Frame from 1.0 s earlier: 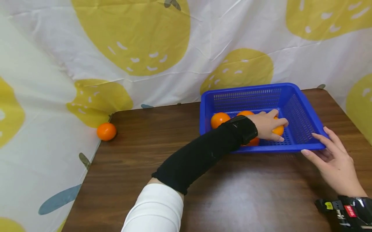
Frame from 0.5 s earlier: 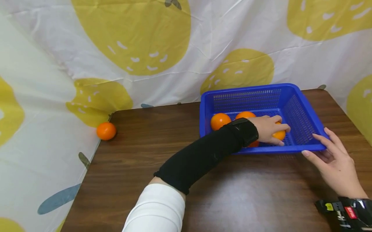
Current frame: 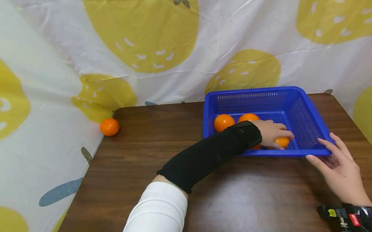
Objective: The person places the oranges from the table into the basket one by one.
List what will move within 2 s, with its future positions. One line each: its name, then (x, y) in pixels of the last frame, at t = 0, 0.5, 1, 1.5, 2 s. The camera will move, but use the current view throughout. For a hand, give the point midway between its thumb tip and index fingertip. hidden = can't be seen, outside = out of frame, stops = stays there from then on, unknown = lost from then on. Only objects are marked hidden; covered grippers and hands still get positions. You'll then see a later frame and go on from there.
left hand: (279, 143) (279, 144) (280, 143) (271, 136) unknown

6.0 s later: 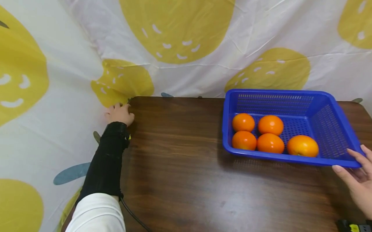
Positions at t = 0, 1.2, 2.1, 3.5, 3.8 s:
deep-colored orange: hidden (138, 109) (174, 100) (254, 89) (266, 91)
left hand: (131, 110) (147, 111) (180, 103) (251, 94) (261, 96)

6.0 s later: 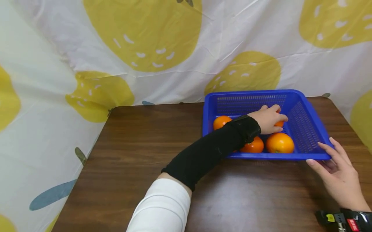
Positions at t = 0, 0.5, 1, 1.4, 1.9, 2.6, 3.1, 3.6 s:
left hand: (276, 125) (275, 127) (274, 127) (275, 126) (275, 125) (250, 119) (232, 113) (199, 123)

